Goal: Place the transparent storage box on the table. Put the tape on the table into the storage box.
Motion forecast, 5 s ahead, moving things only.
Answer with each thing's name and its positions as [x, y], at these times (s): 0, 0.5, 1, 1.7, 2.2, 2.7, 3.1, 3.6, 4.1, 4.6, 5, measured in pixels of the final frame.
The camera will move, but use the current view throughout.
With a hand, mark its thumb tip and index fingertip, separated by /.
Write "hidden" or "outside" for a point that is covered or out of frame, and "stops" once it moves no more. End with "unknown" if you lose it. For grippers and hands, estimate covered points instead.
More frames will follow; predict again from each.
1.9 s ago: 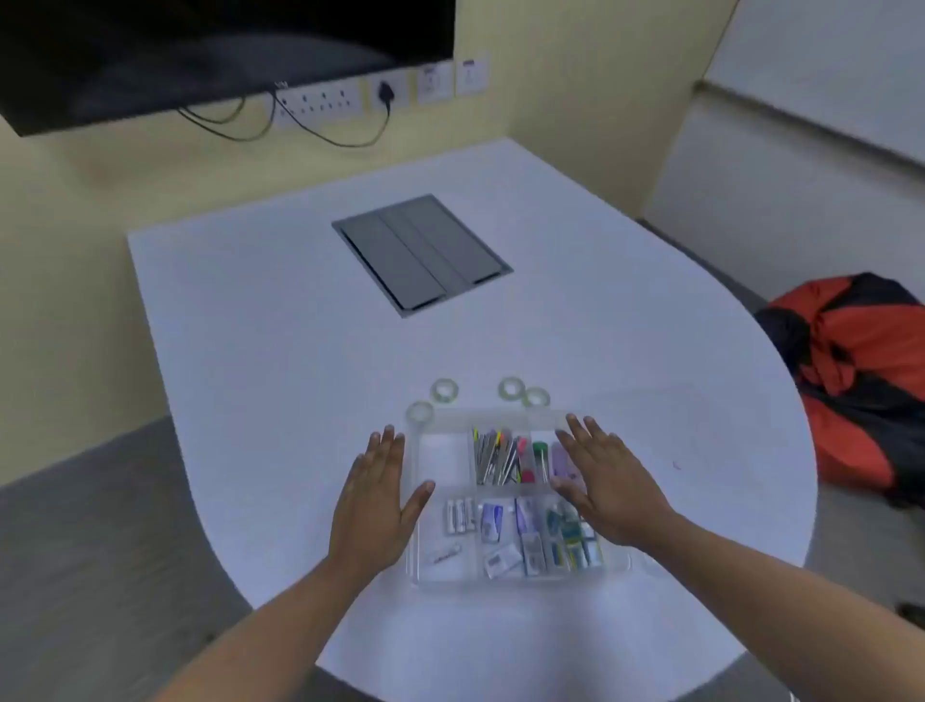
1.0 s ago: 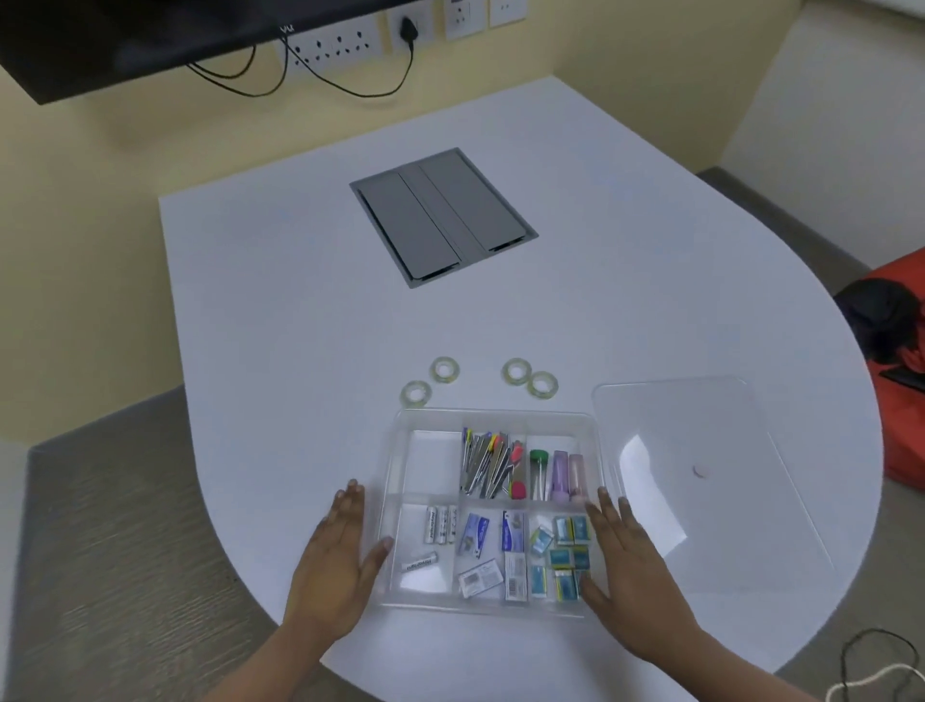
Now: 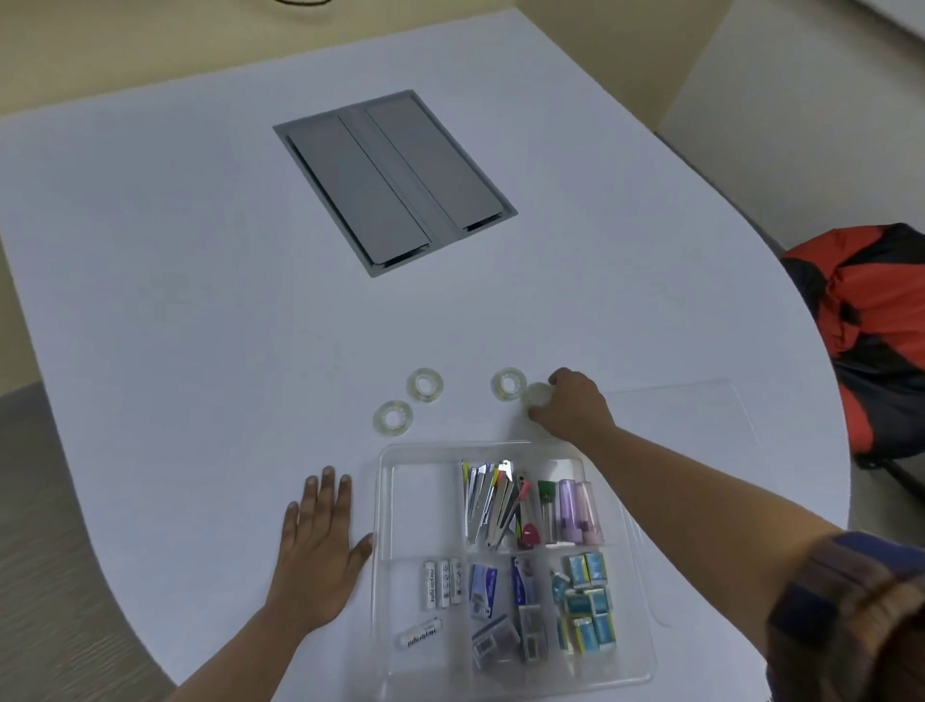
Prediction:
clear tape roll: [539, 397] [531, 415] [492, 456] [428, 523] [439, 530] stops
clear tape roll: [509, 384] [509, 384] [509, 384] [509, 384] [509, 384] [505, 384] [482, 378] [426, 500] [421, 491] [416, 480] [416, 483]
left hand: [368, 531]/[336, 480] [369, 529]/[339, 479] [368, 529]/[339, 479] [370, 528]/[339, 477] [370, 529]/[341, 478] [368, 528]/[340, 477] [370, 526]/[341, 477] [370, 528]/[342, 478] [368, 527]/[341, 476] [370, 530]/[342, 476] [371, 463]/[351, 422]
right hand: [527, 411]/[551, 388] [536, 403]/[548, 384] [514, 417]/[537, 401] [436, 537]/[417, 503] [434, 519]/[419, 486] [496, 406]/[498, 367] [472, 394]/[472, 358] [425, 518]/[418, 485] [432, 523]/[432, 506] [426, 526]/[421, 496] [479, 474]/[493, 417]

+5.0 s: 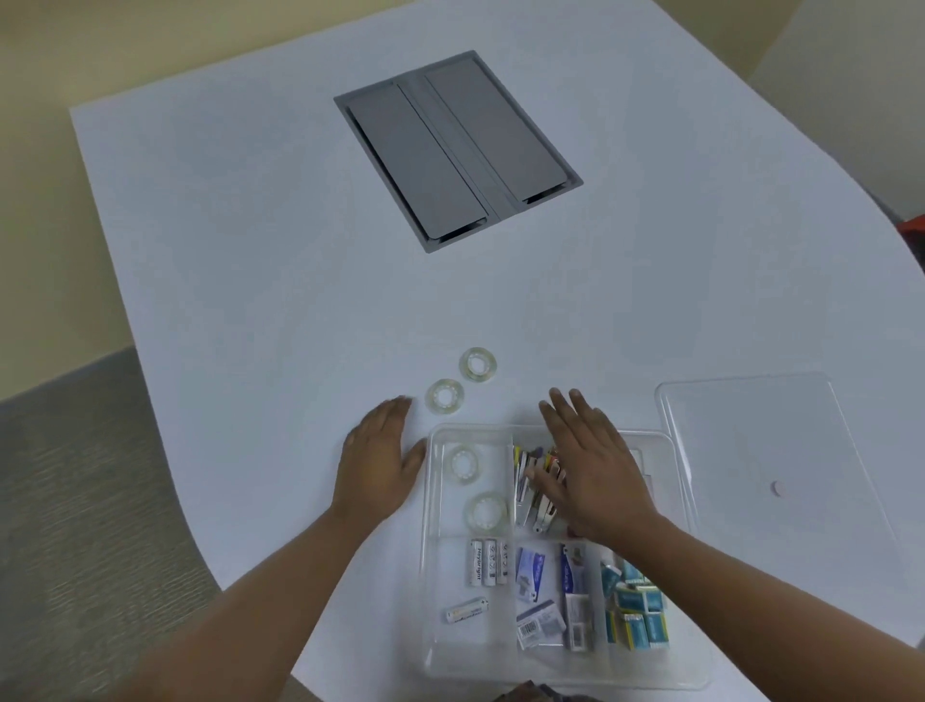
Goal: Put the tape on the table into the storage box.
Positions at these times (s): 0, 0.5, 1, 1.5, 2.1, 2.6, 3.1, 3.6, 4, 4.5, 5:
clear tape roll: [445, 395] [443, 400] [462, 474] [458, 504] stops
clear tape roll: [478, 363] [478, 363] [478, 363] [478, 363] [480, 368] [481, 399] [487, 491] [490, 483] [484, 485] [469, 465] [463, 461]
left hand: [422, 441]/[404, 399] [443, 413]/[446, 379] [471, 491]/[471, 478] [473, 455]/[466, 439] [473, 386]/[481, 343] [489, 420]/[479, 376] [503, 511]/[490, 458] [405, 520]/[355, 469] [407, 528]/[350, 477] stops
right hand: [530, 461]/[547, 403] [532, 463]/[546, 409] [535, 462]/[546, 412] [536, 461]/[545, 412] [535, 460]/[545, 408] [536, 460]/[545, 410] [537, 463]/[546, 414] [504, 493]/[500, 466] [490, 504]/[490, 491] [486, 480]/[475, 470] [487, 473]/[462, 460]

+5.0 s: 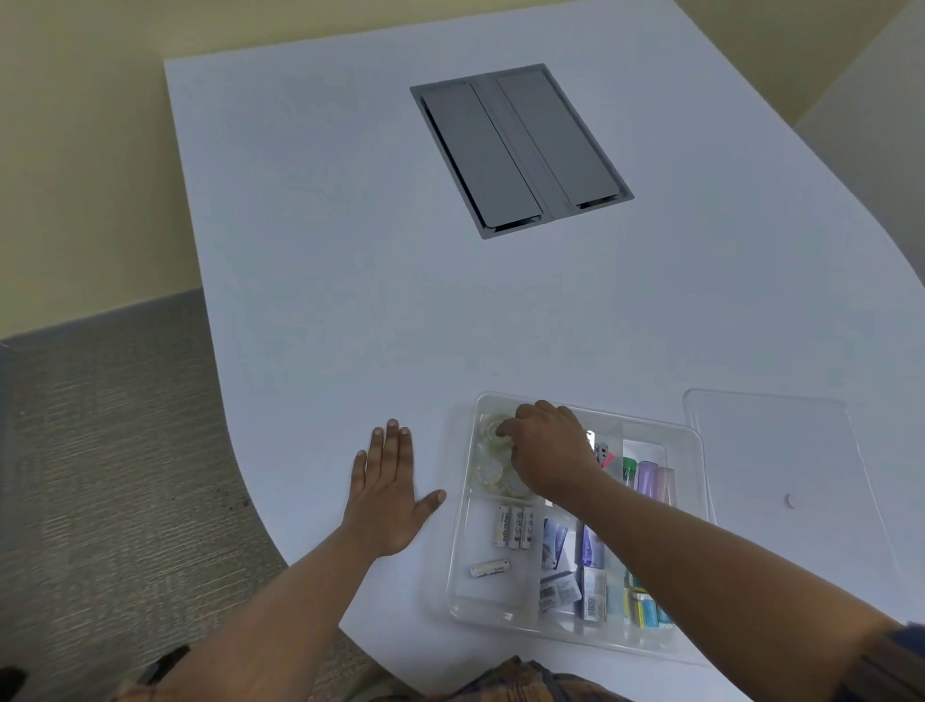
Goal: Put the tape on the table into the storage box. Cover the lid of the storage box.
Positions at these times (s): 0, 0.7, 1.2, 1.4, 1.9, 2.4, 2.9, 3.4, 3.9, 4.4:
clear plastic lid: [789, 501] [789, 501] [789, 501] [789, 501] [789, 501] [789, 501] [794, 497] [761, 366] [653, 391] [600, 461]
clear tape roll: [488, 470] [506, 477] stops
left hand: [441, 486]/[396, 428] [441, 486]/[396, 429] [441, 486]/[396, 429] [441, 487]/[396, 429] [442, 485]/[395, 428] [600, 493]/[582, 424] [672, 526]/[650, 456] [678, 419]/[654, 358] [538, 374]/[522, 331] [479, 404]/[494, 386]
right hand: [523, 443]/[500, 430] [523, 453]/[518, 438] [532, 461]/[526, 452] [526, 469]/[528, 468] [539, 460]/[541, 439] [752, 548]/[761, 540] [737, 595]/[742, 588] outside outside [781, 456]/[816, 414]

